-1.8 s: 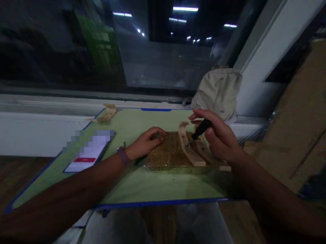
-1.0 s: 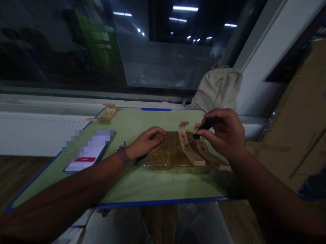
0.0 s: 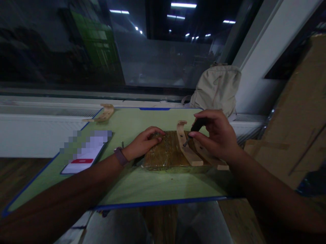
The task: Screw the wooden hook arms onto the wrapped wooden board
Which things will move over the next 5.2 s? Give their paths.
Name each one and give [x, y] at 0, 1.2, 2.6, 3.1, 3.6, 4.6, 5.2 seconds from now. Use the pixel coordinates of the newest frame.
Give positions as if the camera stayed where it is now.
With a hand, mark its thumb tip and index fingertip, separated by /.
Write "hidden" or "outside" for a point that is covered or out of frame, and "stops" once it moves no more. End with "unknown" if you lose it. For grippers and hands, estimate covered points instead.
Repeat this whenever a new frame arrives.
black-handled screwdriver: hidden [200, 127] [197, 124] [196, 124] [191, 125] [192, 126] [195, 126]
left hand: [162, 138]/[164, 136] [157, 133]/[163, 137] stops

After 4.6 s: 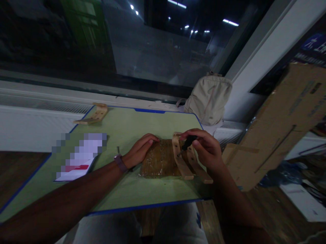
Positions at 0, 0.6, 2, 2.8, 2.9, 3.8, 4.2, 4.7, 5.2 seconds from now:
right hand: [192, 142]/[188, 133] [189, 142]/[193, 132] [187, 148]/[194, 136] [186, 141]/[197, 132] [186, 142]/[195, 134] [189, 142]/[192, 131] [189, 145]/[187, 133] [189, 142]/[192, 132] [190, 141]/[195, 132]

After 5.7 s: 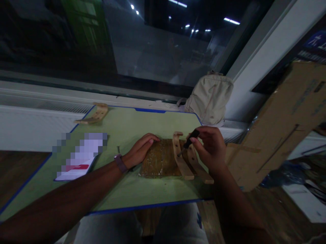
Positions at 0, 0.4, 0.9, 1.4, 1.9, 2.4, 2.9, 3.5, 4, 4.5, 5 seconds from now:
right hand: [191, 141]/[196, 130] [193, 144]/[194, 136] [192, 147]/[189, 133] [191, 147]/[187, 134] [192, 145]/[192, 135] [191, 146]/[187, 134] [190, 149]/[186, 135] [191, 149]/[192, 139] [192, 146]/[194, 135] [191, 147]/[195, 136] [189, 148]/[193, 137]

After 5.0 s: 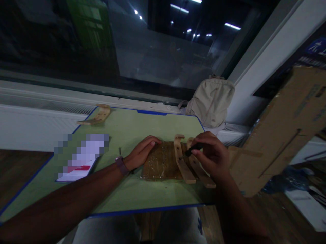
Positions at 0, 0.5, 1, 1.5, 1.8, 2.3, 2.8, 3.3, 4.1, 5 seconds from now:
right hand: [191, 151]/[195, 140] [191, 150]/[197, 138] [192, 150]/[197, 141] [192, 151]/[197, 141] [194, 150]/[193, 140] [195, 148]/[191, 137] [193, 147]/[193, 137] [193, 148]/[198, 140] [196, 147]/[195, 140] [194, 149]/[190, 133]

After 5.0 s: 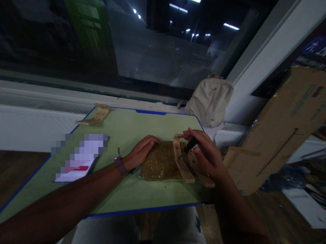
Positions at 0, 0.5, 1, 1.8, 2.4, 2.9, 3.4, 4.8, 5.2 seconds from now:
right hand: [193, 148]/[188, 132] [196, 147]/[191, 138] [192, 150]/[186, 137] [192, 150]/[193, 139] [194, 153]/[186, 139] [191, 153]/[188, 140] [190, 152]/[190, 141] [197, 150]/[193, 140] [190, 150]/[195, 138]

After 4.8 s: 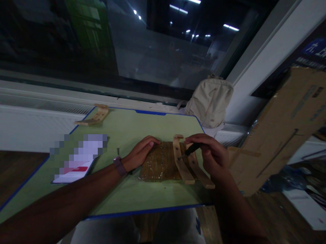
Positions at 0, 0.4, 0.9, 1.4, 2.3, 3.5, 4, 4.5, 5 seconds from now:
right hand: [197, 151]/[193, 140] [190, 151]/[195, 138] [191, 153]/[194, 144] [196, 149]/[199, 143] [192, 152]/[194, 142] [199, 149]/[190, 145] [196, 152]/[197, 143] [196, 153]/[189, 142] [193, 154]/[190, 143]

